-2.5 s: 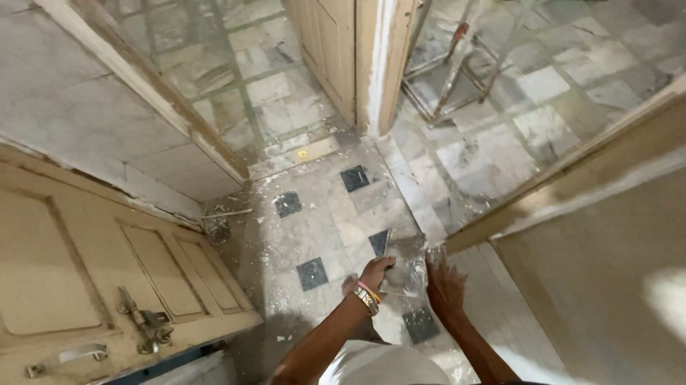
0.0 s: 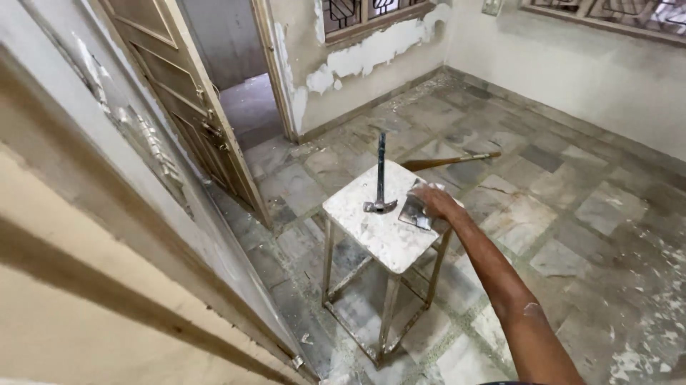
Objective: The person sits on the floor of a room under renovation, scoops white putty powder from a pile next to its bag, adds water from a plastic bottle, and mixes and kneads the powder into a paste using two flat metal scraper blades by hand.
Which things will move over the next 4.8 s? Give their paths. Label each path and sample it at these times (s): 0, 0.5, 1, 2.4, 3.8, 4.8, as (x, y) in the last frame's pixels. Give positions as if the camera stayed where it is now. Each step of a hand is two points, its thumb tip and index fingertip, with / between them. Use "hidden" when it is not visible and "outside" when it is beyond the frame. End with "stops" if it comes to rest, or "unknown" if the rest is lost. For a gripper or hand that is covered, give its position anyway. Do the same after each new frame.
flat metal scraper blade: hidden hidden (369, 329) outside outside outside
dark flat metal scraper blade: (419, 206) (425, 211) (485, 238) outside outside outside
right hand: (427, 208)/(409, 191) (428, 201)/(411, 191) (483, 236)/(484, 227) outside outside outside

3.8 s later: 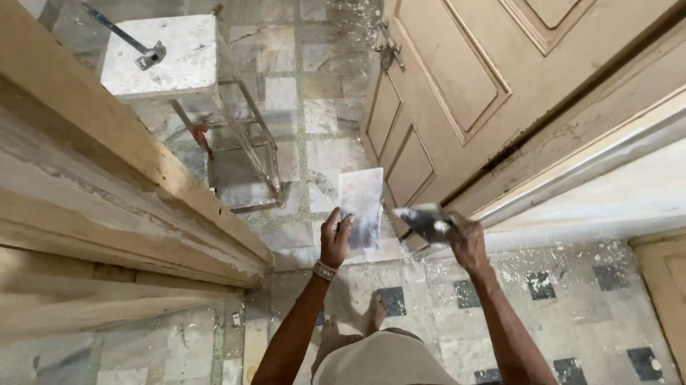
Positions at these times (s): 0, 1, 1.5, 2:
flat metal scraper blade: (360, 209) (443, 272) (537, 298) (599, 313)
dark flat metal scraper blade: (427, 222) (477, 299) (579, 324) (641, 326)
left hand: (347, 215)/(352, 211) (433, 273)/(434, 272) (527, 291)/(525, 291) (594, 303)/(586, 305)
right hand: (451, 221)/(436, 216) (485, 294)/(482, 288) (585, 339)/(587, 333) (646, 357)/(652, 347)

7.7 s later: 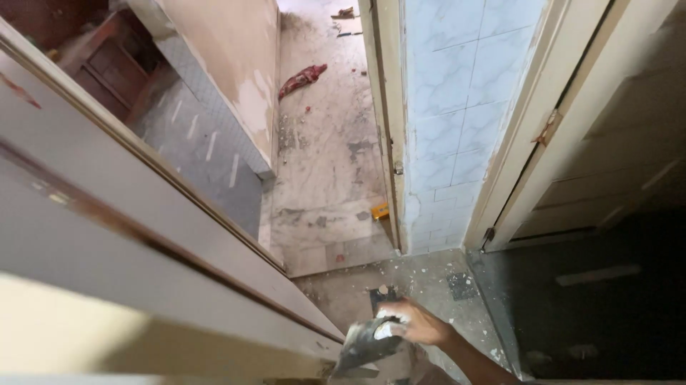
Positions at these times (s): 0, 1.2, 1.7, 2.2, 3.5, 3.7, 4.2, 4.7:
flat metal scraper blade: hidden hidden hidden hidden (312, 28) (325, 13) outside (315, 3)
dark flat metal scraper blade: (367, 346) (397, 259) (369, 223) (353, 185) (333, 8) outside (343, 4) (353, 7)
right hand: (386, 332)/(379, 326) (398, 251)/(395, 246) (373, 219)/(372, 217) (355, 186)/(361, 184) (334, 8)/(335, 6) outside (346, 2)/(345, 1) (358, 6)/(355, 6)

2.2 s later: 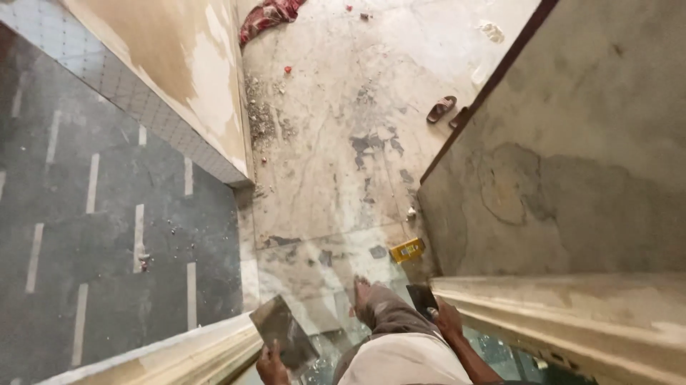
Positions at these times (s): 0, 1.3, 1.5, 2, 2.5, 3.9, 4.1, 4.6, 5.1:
dark flat metal scraper blade: (422, 302) outside outside outside outside hidden outside (466, 49) (442, 32)
right hand: (429, 308)/(434, 300) outside outside outside outside unknown

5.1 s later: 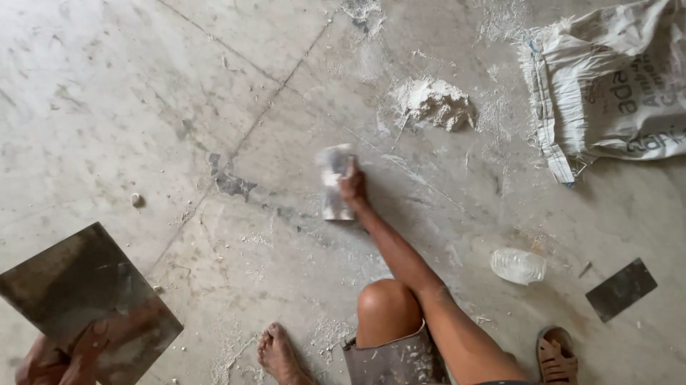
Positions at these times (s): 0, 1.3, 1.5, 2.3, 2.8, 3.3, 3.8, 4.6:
flat metal scraper blade: (91, 307) outside (64, 381) outside outside outside outside outside
dark flat metal scraper blade: (338, 183) (456, 275) (392, 249) (339, 231) (468, 236) (304, 245) (379, 227) (386, 279)
left hand: (102, 321)/(93, 311) outside outside outside outside outside outside outside
right hand: (351, 174)/(359, 158) (459, 268)/(485, 252) (390, 246)/(402, 225) (345, 224)/(350, 205) (463, 228)/(482, 208) (306, 239)/(299, 209) (392, 228)/(387, 223) (392, 273)/(391, 268)

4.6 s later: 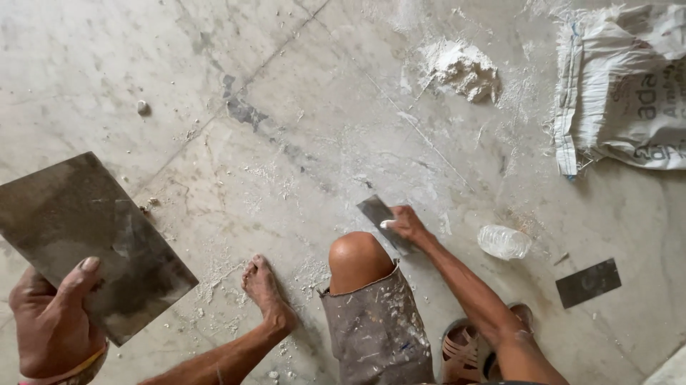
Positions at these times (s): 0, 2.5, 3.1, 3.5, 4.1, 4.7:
flat metal scraper blade: (94, 248) hidden (151, 268) (138, 288) (86, 293) (9, 333)
dark flat metal scraper blade: (384, 224) (388, 226) (236, 161) (161, 237) (115, 233) (168, 275)
right hand: (391, 219)/(390, 215) (395, 222)/(399, 223) (249, 156)/(236, 159) (164, 237)/(163, 237) (127, 237)/(124, 235) (174, 260)/(170, 265)

